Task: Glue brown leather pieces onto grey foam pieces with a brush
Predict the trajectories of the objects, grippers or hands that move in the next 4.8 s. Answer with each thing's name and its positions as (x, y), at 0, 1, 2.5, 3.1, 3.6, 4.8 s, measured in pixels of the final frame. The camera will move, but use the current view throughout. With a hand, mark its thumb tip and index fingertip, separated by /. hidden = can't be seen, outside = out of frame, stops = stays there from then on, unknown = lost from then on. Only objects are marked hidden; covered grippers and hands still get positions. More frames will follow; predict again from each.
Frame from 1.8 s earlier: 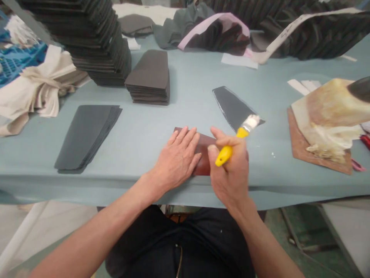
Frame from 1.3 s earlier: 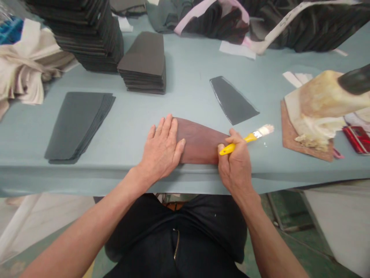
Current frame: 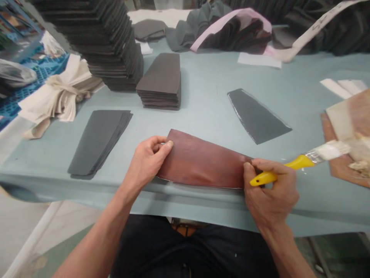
yellow-handled glue brush: (298, 164) (290, 166) outside (262, 219) (257, 218) (308, 238)
brown leather piece with grey foam backing: (203, 162) (176, 148) (219, 215) (209, 213) (207, 206) (229, 200)
left hand: (175, 142)/(171, 146) (155, 145)/(159, 147) (202, 198)/(198, 189) (202, 210)/(215, 199) (215, 221)/(209, 197) (207, 196)/(212, 187)
right hand: (246, 163)/(256, 165) (249, 164)/(254, 163) (249, 213)/(279, 227) (206, 236)/(232, 221) (217, 238)/(232, 218) (247, 214)/(261, 231)

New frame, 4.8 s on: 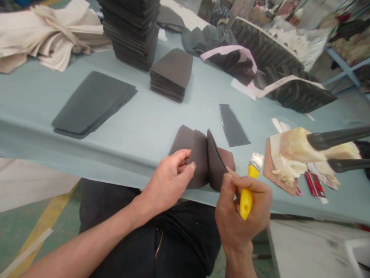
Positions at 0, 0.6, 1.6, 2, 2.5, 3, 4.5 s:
yellow-handled glue brush: (251, 183) (255, 181) (240, 170) (234, 168) (236, 166) (265, 173) (242, 156)
brown leather piece with grey foam backing: (219, 162) (220, 155) (188, 66) (179, 50) (175, 62) stops
thin stack of grey foam pieces: (191, 151) (191, 151) (191, 151) (191, 151) (191, 151) (213, 153) (201, 152)
left hand: (200, 164)/(201, 162) (225, 147)/(206, 145) (194, 40)/(191, 49) (175, 49)/(180, 51) (171, 81)/(178, 75) (182, 177)/(192, 136) (178, 167)/(177, 139)
right hand: (223, 176)/(230, 183) (224, 170)/(228, 180) (218, 168)/(221, 171) (214, 166)/(215, 170) (214, 164)/(217, 171) (236, 166)/(242, 171) (216, 160)/(228, 156)

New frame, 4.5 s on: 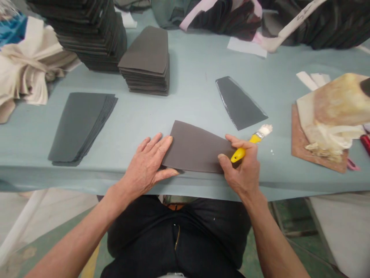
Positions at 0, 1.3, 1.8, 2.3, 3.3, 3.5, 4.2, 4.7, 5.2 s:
yellow-handled glue brush: (251, 143) (312, 150) (248, 100) (210, 94) (190, 77) (189, 79) (204, 80) (228, 86) (254, 95)
left hand: (176, 172)/(171, 140) (197, 162)/(198, 151) (202, 162)/(200, 150) (203, 159)/(198, 146) (204, 158)/(199, 145) (203, 158)/(199, 145) (202, 159)/(198, 146) stops
right hand: (219, 155)/(233, 147) (279, 145)/(277, 147) (263, 74)/(231, 96) (207, 78)/(205, 97) (175, 65)/(185, 90) (173, 69)/(182, 92) (189, 81)/(196, 97) (211, 86)/(217, 104) (236, 96)/(240, 113)

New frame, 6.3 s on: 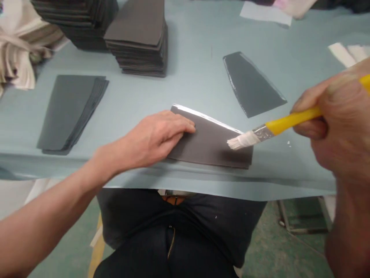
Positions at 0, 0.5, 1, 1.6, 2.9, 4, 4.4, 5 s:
yellow-handled glue brush: (301, 117) (195, 121) (173, 120) (210, 120) (301, 132) (168, 137) (189, 136) (254, 142)
left hand: (182, 135)/(195, 136) (173, 126)/(191, 129) (176, 127)/(180, 133) (176, 121)/(194, 125) (180, 123)/(191, 122) (175, 124)/(194, 126) (178, 122)/(195, 123) (182, 119)/(194, 120)
right hand: (323, 81)/(290, 117) (168, 116)/(199, 153) (152, 120)/(165, 141) (186, 127)/(192, 144) (264, 134)/(267, 150) (143, 141)/(148, 149) (162, 137)/(174, 148) (218, 144)/(222, 155)

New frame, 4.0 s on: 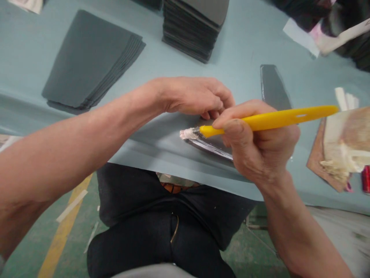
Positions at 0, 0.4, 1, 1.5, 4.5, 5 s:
yellow-handled glue brush: (257, 124) (274, 129) (320, 148) (362, 172) hidden hidden
brown leather piece with grey underside: (88, 59) (88, 59) (88, 59) (88, 59) (86, 60) outside
left hand: (218, 114)/(231, 121) (221, 112)/(230, 118) (225, 111)/(229, 115) (224, 111)/(224, 115) (78, 78)/(77, 72) outside
right hand: (216, 121)/(212, 131) (242, 123)/(232, 137) (283, 142)/(270, 153) (325, 162)/(313, 172) unknown

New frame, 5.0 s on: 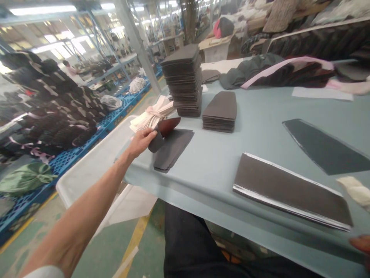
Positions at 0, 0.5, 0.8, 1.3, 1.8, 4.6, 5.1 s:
yellow-handled glue brush: hidden outside (363, 208) (350, 177) hidden outside outside
brown leather piece with grey underside: (162, 132) (178, 140) (221, 190) (258, 248) (362, 225) (301, 187) (294, 186)
left hand: (160, 132)/(155, 139) (176, 126)/(170, 134) (238, 167)/(224, 171) (288, 198)/(277, 214) (227, 201)/(272, 202) (253, 173)/(239, 175) (248, 171)/(240, 175)

